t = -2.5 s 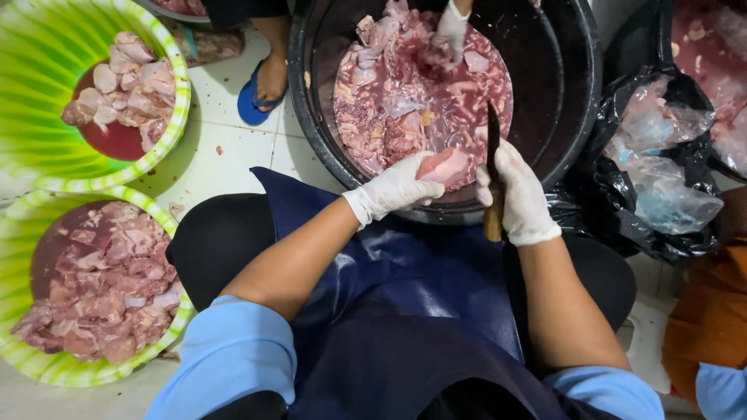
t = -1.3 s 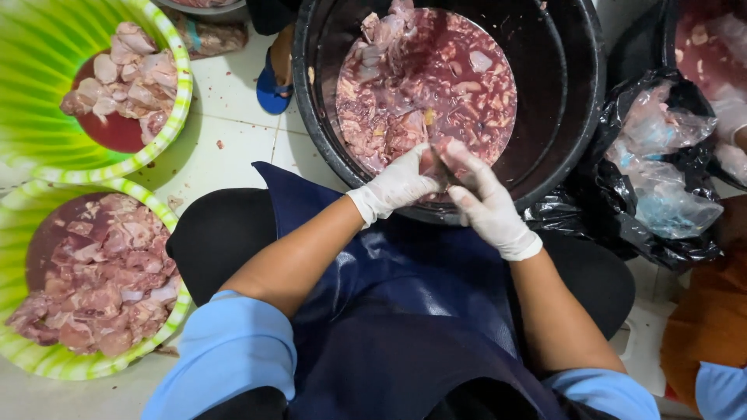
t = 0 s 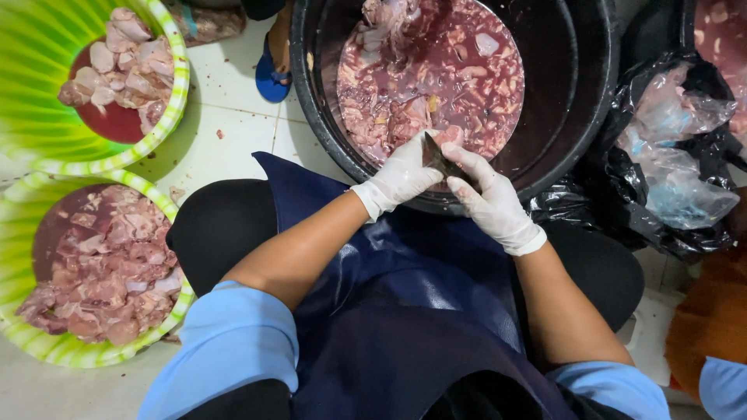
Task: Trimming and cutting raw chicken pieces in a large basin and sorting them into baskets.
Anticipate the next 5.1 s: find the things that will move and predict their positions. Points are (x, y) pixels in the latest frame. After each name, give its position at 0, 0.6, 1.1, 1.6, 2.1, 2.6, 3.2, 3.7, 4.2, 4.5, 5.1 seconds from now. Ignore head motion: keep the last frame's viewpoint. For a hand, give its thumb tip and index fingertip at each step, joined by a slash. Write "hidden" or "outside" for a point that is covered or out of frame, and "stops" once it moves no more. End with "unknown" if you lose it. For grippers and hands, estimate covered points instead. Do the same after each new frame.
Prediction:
knife with wooden handle: (444, 163) (488, 201) (500, 175) (510, 177) (511, 178) (519, 177) (557, 168) (655, 164) (659, 155) (659, 165) (607, 206)
plump pink chicken piece: (447, 142) (447, 151) (452, 167) (434, 134) (193, 84) hidden hidden hidden hidden hidden hidden
left hand: (444, 177)/(446, 140) (463, 176)/(461, 142) (446, 174)/(464, 145) (429, 146)/(433, 112) (204, 84)/(201, 93) (141, 286)/(107, 266) (331, 127)/(339, 112) (416, 151)/(422, 132) (415, 144)/(417, 144) (409, 137)/(411, 135) (426, 117)/(418, 118)
right hand: (450, 178)/(448, 144) (471, 176)/(487, 126) (500, 154)/(491, 129) (514, 133)/(508, 140) (521, 152)/(518, 157) (519, 161)/(499, 159) (566, 160)/(539, 146) (671, 166)/(637, 146) (676, 158)/(640, 142) (669, 167)/(636, 146) (605, 193)/(600, 174)

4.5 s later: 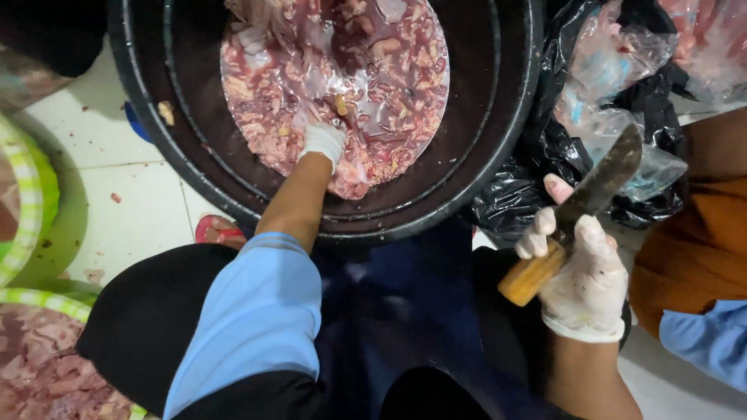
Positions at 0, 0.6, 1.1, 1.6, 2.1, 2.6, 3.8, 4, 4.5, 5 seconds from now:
knife with wooden handle: (575, 212) (528, 261) (401, 233) (370, 200) (407, 169) (385, 198) (355, 222) (352, 212) (361, 221) (344, 196)
raw chicken wing: hidden hidden (285, 212) (331, 224) (353, 191) (359, 196) (340, 184) (344, 187) (341, 178) (343, 169)
left hand: (330, 144)/(332, 138) (335, 130)/(328, 129) (288, 206)/(297, 171) (320, 215)/(324, 184) (339, 224)/(330, 145) (345, 199)/(338, 181) (329, 197)/(323, 186) (327, 196)/(326, 184) (340, 196)/(331, 182) (339, 185)/(331, 175)
right hand: (584, 224)/(550, 182) (521, 253)/(515, 221) (379, 226)/(362, 189) (326, 212)/(339, 194) (360, 172)/(374, 160) (357, 191)/(357, 191) (351, 217)/(337, 185) (345, 200)/(335, 190) (342, 199)/(333, 178) (330, 184)/(329, 164)

